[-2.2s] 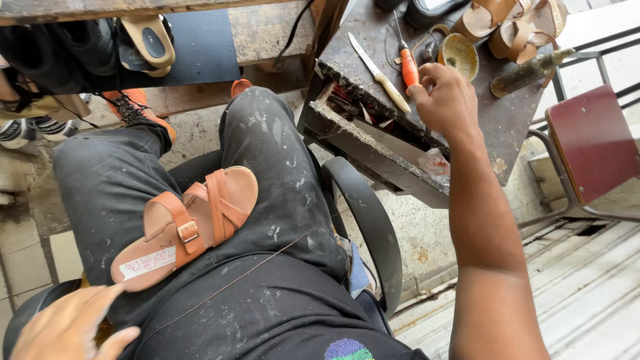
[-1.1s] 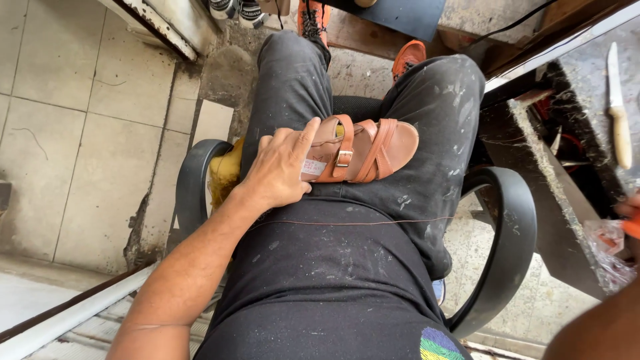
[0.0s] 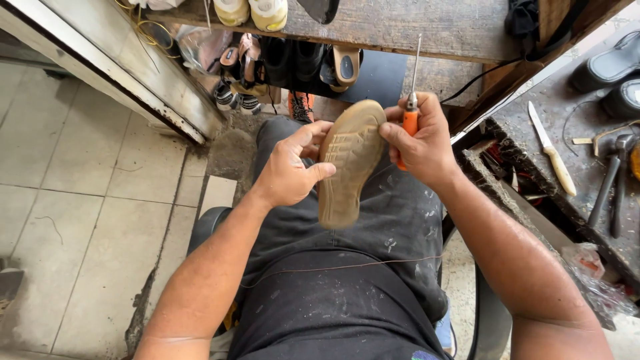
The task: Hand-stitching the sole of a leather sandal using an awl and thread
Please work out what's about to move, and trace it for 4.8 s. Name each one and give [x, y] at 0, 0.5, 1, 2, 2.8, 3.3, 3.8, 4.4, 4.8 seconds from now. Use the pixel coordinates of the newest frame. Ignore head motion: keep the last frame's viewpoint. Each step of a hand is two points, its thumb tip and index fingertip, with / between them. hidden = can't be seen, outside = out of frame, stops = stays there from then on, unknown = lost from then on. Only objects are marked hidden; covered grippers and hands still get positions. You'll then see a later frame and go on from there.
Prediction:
tan leather sandal with buckle: [348, 162] [347, 160] [342, 157] [347, 162] [372, 188] stops
orange-handled awl: [410, 118] [415, 192] [408, 202] [396, 192] [402, 203] hidden hidden hidden hidden
left hand: [337, 168]/[335, 122] [343, 164]/[336, 134] [338, 148]/[334, 136] [349, 170]/[345, 151] [366, 200]/[407, 147] [361, 200]/[407, 149] [364, 200]/[405, 147] [365, 198]/[402, 143] [366, 199]/[401, 140]
right hand: [382, 128]/[401, 107] [417, 203]/[410, 174] [409, 210]/[400, 186] [394, 200]/[387, 179] [425, 227]/[409, 203] [413, 219]/[396, 195] [410, 215]/[393, 191] [404, 213]/[388, 189] [399, 207]/[386, 183]

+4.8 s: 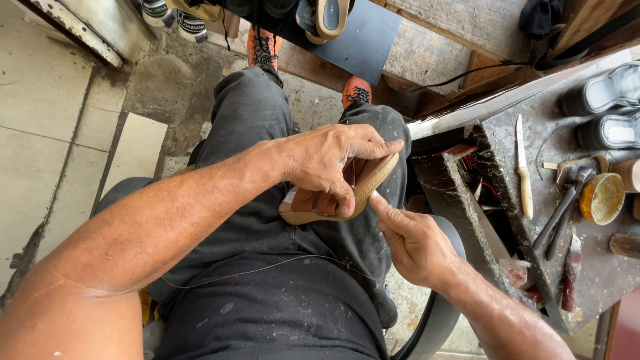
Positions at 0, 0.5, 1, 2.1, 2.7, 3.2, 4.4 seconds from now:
tan leather sandal with buckle: [353, 193] [382, 182] [356, 187] [356, 187] [356, 187] [356, 187] [372, 190]
brown stitching thread: [275, 264] [275, 264] [275, 264] [316, 261] [262, 240] [305, 247] hidden
left hand: [346, 214]/[403, 150] [381, 237]/[405, 140] [214, 249]/[208, 248] [287, 264]/[296, 261] [176, 232]/[169, 197] [269, 241]/[271, 244] [346, 147]/[383, 173]
right hand: [382, 227]/[372, 196] [397, 200]/[400, 192] [422, 221]/[424, 209] [346, 274]/[340, 262] [350, 291]/[350, 287] [344, 264]/[343, 263] [409, 207]/[400, 205]

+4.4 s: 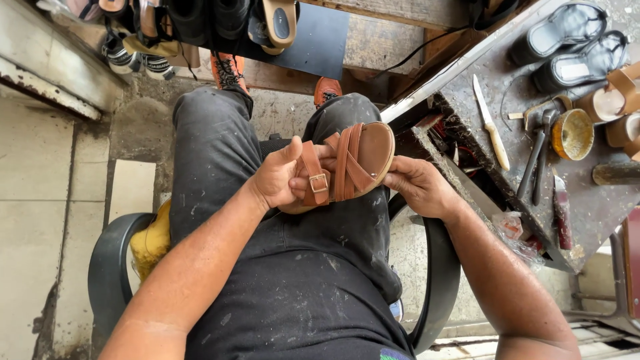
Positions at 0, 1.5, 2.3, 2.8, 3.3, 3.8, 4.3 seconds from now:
tan leather sandal with buckle: [340, 168] [334, 169] [348, 171] [343, 175] [332, 180] [312, 164] [307, 165]
orange-handled awl: hidden [383, 192] hidden hidden hidden hidden [558, 127]
left hand: [301, 132]/[345, 150] [278, 147]/[318, 157] [318, 210]/[367, 176] [331, 216]/[361, 185] [320, 211]/[330, 194] [305, 182]/[317, 159] [301, 192]/[304, 163]
right hand: [379, 176]/[370, 176] [372, 175]/[364, 185] [381, 175]/[386, 194] [375, 171]/[388, 190] [368, 182]/[369, 188] [340, 171]/[357, 166] [451, 126]/[487, 129]

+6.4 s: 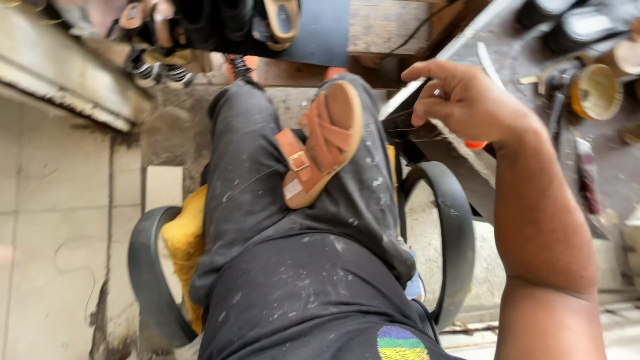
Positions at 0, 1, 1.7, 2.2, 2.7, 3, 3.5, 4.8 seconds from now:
tan leather sandal with buckle: [320, 145] [295, 141] [305, 137] [306, 141] [307, 141] [317, 140] [320, 149] [302, 154]
orange-handled awl: [474, 140] [517, 190] [352, 197] [334, 185] [335, 186] [366, 192] [392, 212] [362, 194]
brown stitching thread: [250, 182] [370, 137] stops
left hand: [157, 273]/[140, 149] [311, 154]/[304, 80] [291, 134]/[289, 110] [291, 136]/[285, 108] [292, 138]/[286, 109] [303, 157]/[306, 127] [324, 196]/[366, 129] [323, 198]/[353, 129]
right hand: [417, 109]/[403, 80] [526, 162]/[518, 160] [355, 212]/[348, 179] [334, 196]/[330, 163] [338, 196]/[331, 165] [369, 201]/[356, 176] [404, 219]/[384, 199] [389, 215]/[368, 188]

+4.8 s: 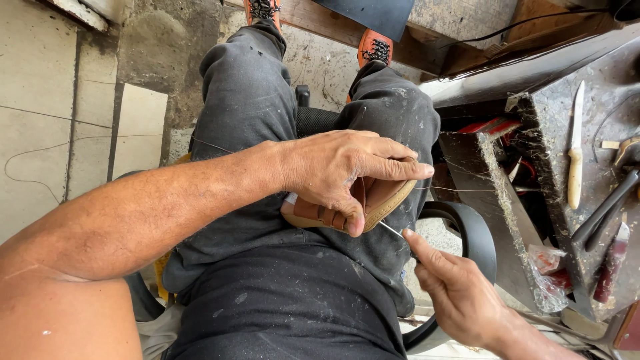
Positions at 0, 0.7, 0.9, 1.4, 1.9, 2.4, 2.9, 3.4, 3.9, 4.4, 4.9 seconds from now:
tan leather sandal with buckle: [362, 203] [361, 200] [361, 199] [372, 194] [375, 190] [365, 190] [367, 188] [377, 187] stops
orange-handled awl: [398, 234] [393, 228] [391, 226] [396, 224] [402, 220] [392, 212] [395, 212] [411, 225] [427, 237] [443, 250] [442, 254]
brown stitching thread: [450, 189] [450, 189] [450, 189] [450, 189] [450, 189] [450, 189] [450, 189] [281, 179] [273, 291] [255, 158] [181, 201]
left hand: [358, 241]/[428, 174] [360, 237]/[427, 170] [354, 232]/[428, 169] [364, 234]/[430, 138] [363, 227]/[358, 206] [354, 230]/[347, 193] [359, 226]/[356, 191] [257, 189]/[259, 176] [109, 275]/[127, 295] [194, 137]/[201, 142] outside
right hand: [423, 270]/[408, 230] [414, 263]/[399, 224] [414, 260]/[397, 223] [413, 252]/[398, 219] [417, 250]/[403, 213] [414, 241]/[402, 207] [402, 235]/[393, 201] [427, 199]/[425, 197] [430, 200]/[427, 200] stops

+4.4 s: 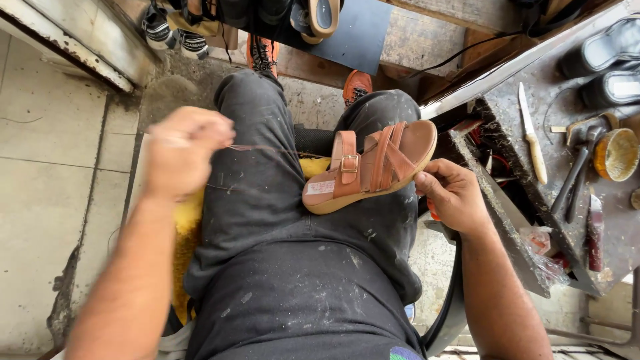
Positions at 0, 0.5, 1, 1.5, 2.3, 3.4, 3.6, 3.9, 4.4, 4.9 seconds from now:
tan leather sandal with buckle: [370, 167] [368, 167] [366, 168] [376, 166] [377, 165] [355, 151] [344, 149] [340, 149] [328, 204] [343, 152]
orange-handled awl: [432, 208] [432, 210] [427, 205] hidden hidden [526, 188] [459, 219] [377, 256] stops
brown stitching thread: [270, 149] [215, 178] [237, 234] [237, 234] [237, 234] [405, 148] [391, 151] [387, 143] [403, 164] [376, 155]
left hand: [223, 133]/[228, 136] [32, 201]/[9, 164] [304, 195]/[300, 118] [324, 172]/[358, 123] [346, 204]/[364, 135] [360, 164]/[384, 108] [354, 164]/[376, 98] [353, 171]/[348, 90] [396, 161]/[406, 110] [360, 158]/[349, 97]
right hand: [417, 174]/[416, 176] [416, 176]/[413, 177] [415, 177]/[410, 178] [409, 184]/[412, 192] [399, 178]/[407, 190] [402, 159]/[442, 163] [382, 217]/[389, 182] [390, 171]/[404, 159] [419, 140]/[432, 130] [392, 170]/[402, 151]

